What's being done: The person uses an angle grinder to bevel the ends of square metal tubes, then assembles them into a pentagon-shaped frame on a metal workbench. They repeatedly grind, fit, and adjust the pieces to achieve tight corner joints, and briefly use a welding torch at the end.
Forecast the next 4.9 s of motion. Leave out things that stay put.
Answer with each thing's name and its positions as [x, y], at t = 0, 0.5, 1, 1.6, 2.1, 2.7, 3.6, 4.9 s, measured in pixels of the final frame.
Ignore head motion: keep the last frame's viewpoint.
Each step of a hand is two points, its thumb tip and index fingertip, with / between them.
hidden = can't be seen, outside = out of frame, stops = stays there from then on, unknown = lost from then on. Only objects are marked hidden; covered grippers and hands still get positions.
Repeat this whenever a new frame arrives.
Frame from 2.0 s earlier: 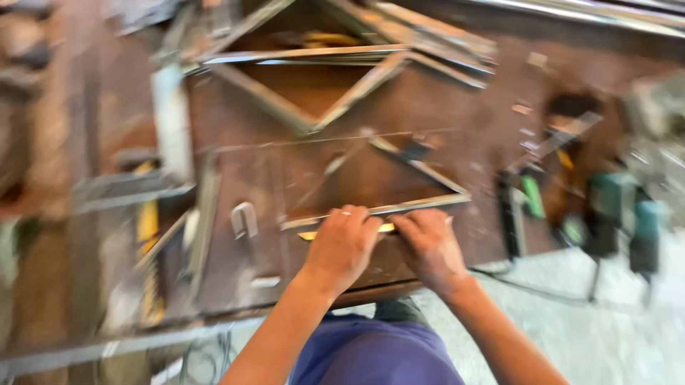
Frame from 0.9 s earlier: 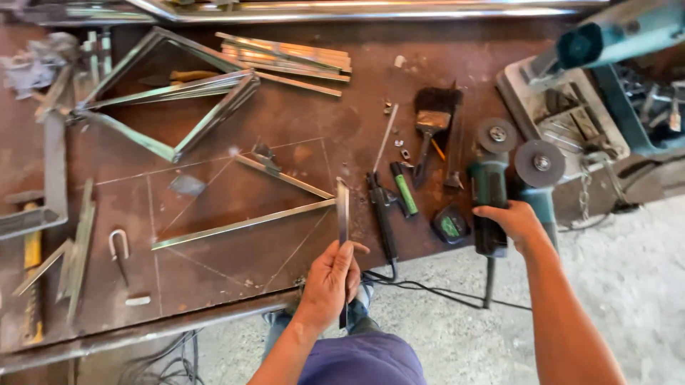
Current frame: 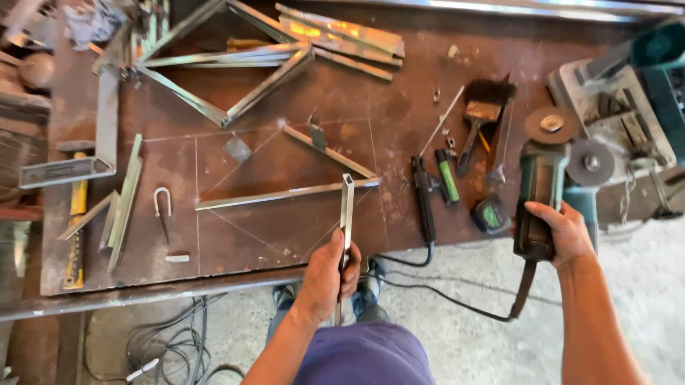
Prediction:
dark green angle grinder: [542, 187] [440, 291] [399, 287] [389, 199] [366, 153] [363, 146] [365, 146] [371, 149]
short square metal tube with beveled ends: [344, 248] [319, 276] [320, 261] [296, 178] [312, 168] [316, 170] [317, 167] [277, 166]
left hand: [335, 234]/[354, 262] [319, 272]/[325, 291] [317, 262]/[326, 274] [297, 168]/[302, 192] [313, 164]/[319, 187] [318, 169]/[316, 188] [317, 164]/[318, 187] [296, 144]/[293, 167]
right hand: [535, 207]/[532, 204] [422, 331]/[471, 284] [389, 331]/[425, 274] [379, 249]/[420, 189] [357, 198]/[387, 136] [366, 195]/[389, 132] [366, 193]/[389, 133] [374, 197]/[396, 135]

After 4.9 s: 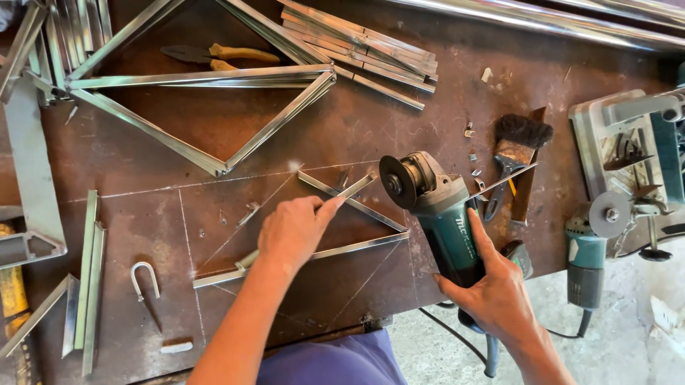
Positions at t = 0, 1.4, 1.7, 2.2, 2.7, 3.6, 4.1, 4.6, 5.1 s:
short square metal tube with beveled ends: [306, 220] [303, 214] [303, 214] [302, 215] [302, 215] [302, 216] [325, 222] [339, 221] [343, 221]
left hand: [338, 199]/[322, 216] [339, 198]/[320, 212] [340, 197]/[320, 211] [339, 199]/[320, 212] [340, 199]/[320, 211] [342, 199]/[320, 212] [346, 210]/[323, 225] [350, 211]/[344, 218] [350, 212]/[345, 217]

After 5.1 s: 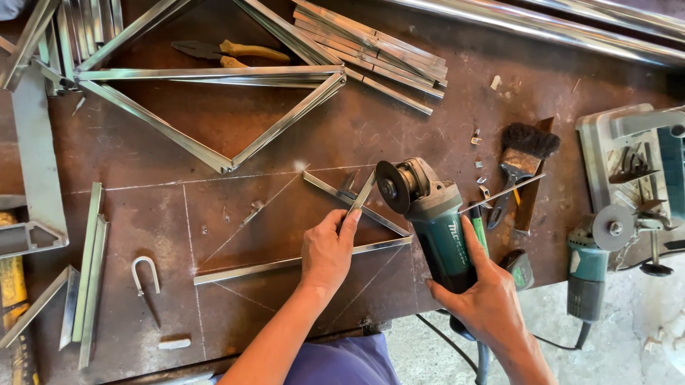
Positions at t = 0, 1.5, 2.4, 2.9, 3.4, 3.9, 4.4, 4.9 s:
short square metal tube with beveled ends: [348, 222] [354, 221] [355, 219] [356, 219] [355, 218] [354, 218] [353, 221] [349, 247]
left hand: [356, 214]/[349, 219] [361, 219]/[358, 225] [362, 217]/[361, 225] [362, 217]/[358, 221] [364, 215]/[360, 220] [362, 216]/[359, 220] [361, 216]/[361, 224] [352, 212]/[367, 227]

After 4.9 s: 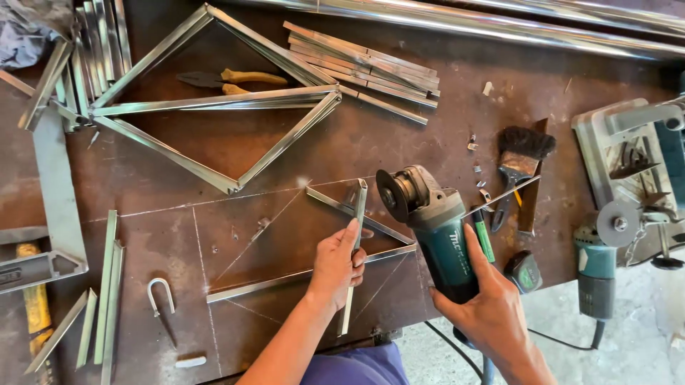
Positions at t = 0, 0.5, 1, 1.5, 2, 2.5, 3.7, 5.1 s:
dark green angle grinder: [442, 242] [434, 241] [432, 240] [430, 238] [430, 243] [428, 246] [428, 242] [433, 250]
short square metal tube with beveled ends: [353, 257] [355, 233] [356, 232] [355, 232] [356, 233] [356, 231] [352, 232] [326, 231]
left hand: [354, 222]/[370, 236] [361, 229]/[360, 238] [363, 228]/[361, 237] [365, 226]/[362, 237] [364, 227]/[363, 236] [362, 224]/[362, 234] [360, 227]/[360, 237] [339, 228]/[336, 224]
right hand: [438, 297]/[470, 225] [434, 295]/[460, 224] [431, 291]/[457, 221] [432, 288]/[455, 219] [430, 294]/[455, 226] [430, 295]/[450, 229] [431, 293]/[450, 224] [432, 300]/[457, 233]

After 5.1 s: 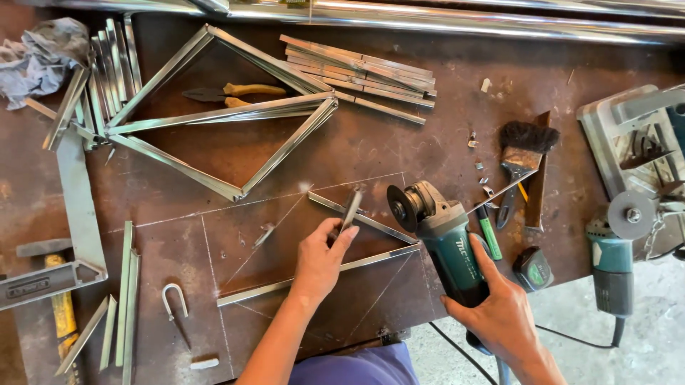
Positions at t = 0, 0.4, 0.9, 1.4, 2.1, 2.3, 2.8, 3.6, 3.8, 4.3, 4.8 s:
dark green angle grinder: [451, 252] [457, 254] [451, 257] [448, 258] [448, 255] [447, 256] [440, 250] [448, 243] [446, 243] [478, 292] [504, 317]
short square metal tube with beveled ends: [339, 235] [295, 196] [301, 186] [301, 188] [301, 187] [301, 188] [300, 186] [294, 182] [292, 182] [315, 192] [333, 241]
left hand: [352, 232]/[350, 229] [329, 180]/[310, 206] [326, 175]/[305, 196] [325, 174]/[305, 198] [325, 176]/[306, 197] [325, 176]/[306, 198] [324, 178]/[312, 191] [326, 172]/[306, 192] [325, 171]/[305, 191] [350, 194]/[331, 190] [373, 235]/[363, 222]
right hand: [450, 305]/[475, 235] [453, 305]/[479, 233] [454, 311]/[465, 240] [452, 311]/[463, 240] [457, 309]/[463, 238] [456, 310]/[462, 237] [451, 304]/[456, 234] [461, 287]/[462, 228] [460, 288]/[456, 229] [473, 346]/[499, 274] [474, 356]/[515, 281]

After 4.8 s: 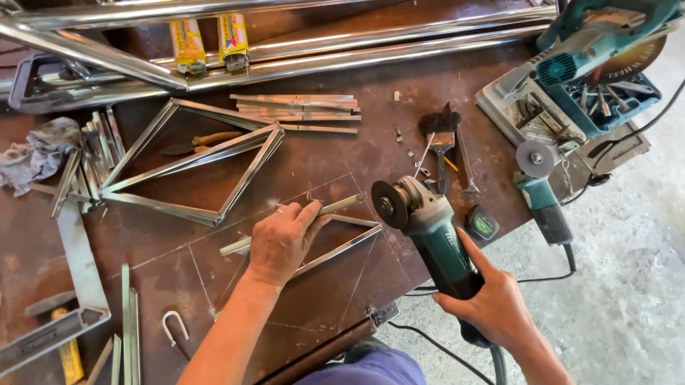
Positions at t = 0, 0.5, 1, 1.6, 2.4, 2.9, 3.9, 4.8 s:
dark green angle grinder: [441, 249] [425, 252] [434, 271] [528, 282] [520, 239] [508, 217] [494, 222] [494, 222]
short square metal tube with beveled ends: [293, 224] [306, 236] [338, 227] [214, 313] [312, 346] [274, 359] [223, 274] [211, 272]
left hand: [325, 212]/[314, 204] [323, 227]/[326, 207] [338, 234]/[338, 214] [219, 323]/[218, 309] [301, 330]/[303, 314] [265, 346]/[260, 338] [229, 300]/[235, 293] [219, 271]/[205, 272]
right hand: [442, 302]/[460, 229] [437, 305]/[450, 239] [463, 327]/[465, 262] [544, 307]/[534, 295] [533, 261]/[526, 254] [512, 233]/[532, 221] [237, 272]/[231, 267] [237, 281]/[228, 271]

